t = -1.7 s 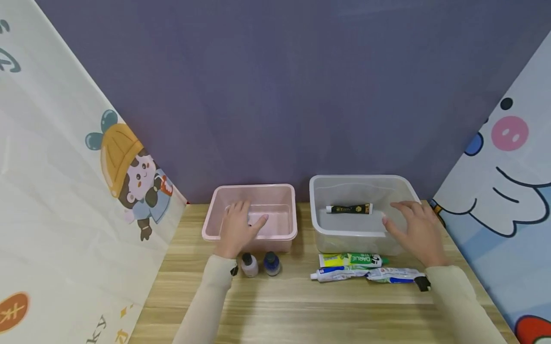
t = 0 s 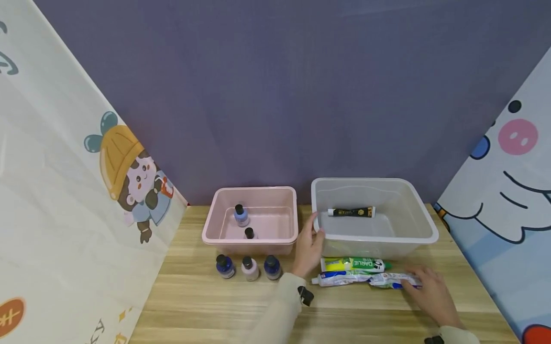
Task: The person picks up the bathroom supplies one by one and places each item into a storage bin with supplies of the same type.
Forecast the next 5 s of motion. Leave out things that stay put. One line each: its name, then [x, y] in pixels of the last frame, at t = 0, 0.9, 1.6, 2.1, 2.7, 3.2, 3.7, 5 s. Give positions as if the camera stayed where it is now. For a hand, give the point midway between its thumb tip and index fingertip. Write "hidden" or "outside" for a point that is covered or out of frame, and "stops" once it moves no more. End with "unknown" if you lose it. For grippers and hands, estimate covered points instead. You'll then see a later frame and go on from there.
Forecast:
white crumpled toothpaste tube: [395, 280] [395, 280] [395, 282] [395, 284] [395, 285] [398, 284] [399, 275] [400, 262]
right hand: [409, 278] [407, 284] [407, 286] [408, 290] [410, 293] [415, 290] [417, 283] [421, 269]

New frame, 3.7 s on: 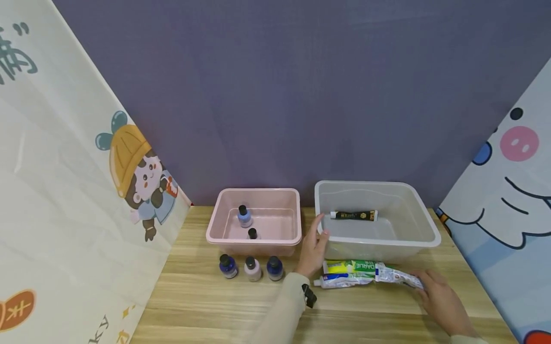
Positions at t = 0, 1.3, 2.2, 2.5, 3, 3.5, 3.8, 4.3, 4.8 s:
white crumpled toothpaste tube: [401, 277] [403, 264] [407, 256] [406, 251] [404, 239] [398, 230] [396, 226] [391, 219] [384, 213]
right hand: [419, 286] [423, 271] [431, 259] [431, 255] [428, 242] [421, 232] [416, 226] [410, 219] [404, 213]

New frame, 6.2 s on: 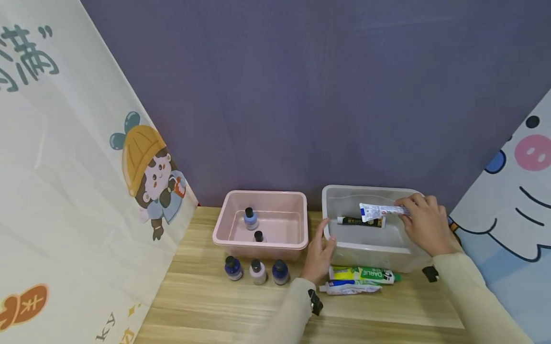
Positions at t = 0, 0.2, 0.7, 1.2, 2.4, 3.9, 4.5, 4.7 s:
white crumpled toothpaste tube: [385, 210] [384, 211] [384, 210] [384, 208] [367, 210] [359, 221] [362, 224] [363, 224]
right hand: [403, 211] [402, 212] [403, 210] [402, 209] [380, 208] [372, 221] stops

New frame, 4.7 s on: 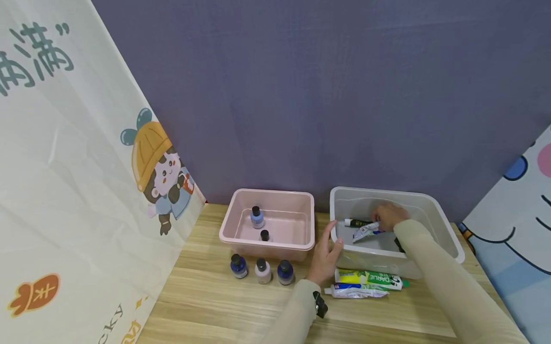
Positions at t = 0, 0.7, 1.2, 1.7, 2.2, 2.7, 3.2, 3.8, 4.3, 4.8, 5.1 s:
white crumpled toothpaste tube: [371, 228] [383, 241] stops
right hand: [383, 226] [384, 210] [392, 213] [407, 236] [404, 266] [378, 284] [364, 297] [364, 296] [363, 292] [361, 295] [362, 297]

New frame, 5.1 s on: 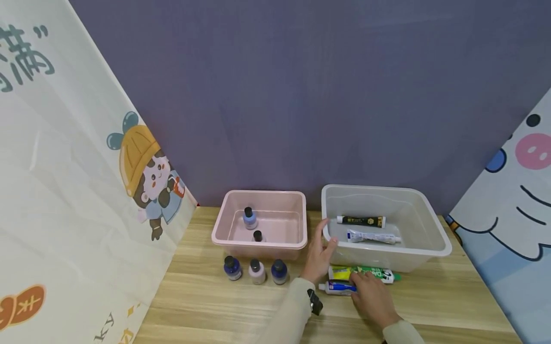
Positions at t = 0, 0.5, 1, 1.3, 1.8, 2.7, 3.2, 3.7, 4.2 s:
blue Crest toothpaste tube: [349, 288] [350, 289] [349, 289] [351, 289] [358, 283] [367, 274] [368, 272] [368, 268] [371, 260]
right hand: [356, 294] [354, 294] [354, 294] [355, 295] [361, 287] [372, 277] [374, 274] [374, 270] [376, 263]

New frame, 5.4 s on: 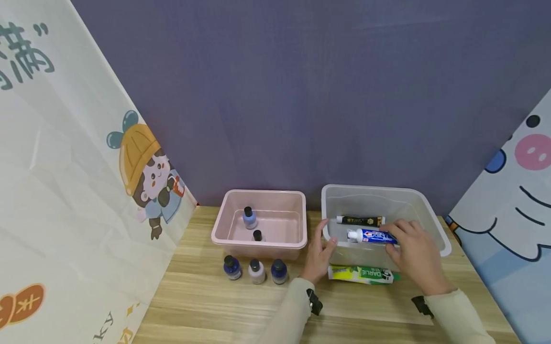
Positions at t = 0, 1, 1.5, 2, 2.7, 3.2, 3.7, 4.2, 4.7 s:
blue Crest toothpaste tube: [381, 237] [384, 220] [382, 213] [380, 206] [377, 202] [373, 200] [371, 202] [371, 203] [368, 206]
right hand: [388, 239] [392, 221] [388, 213] [388, 208] [384, 204] [379, 203] [377, 205] stops

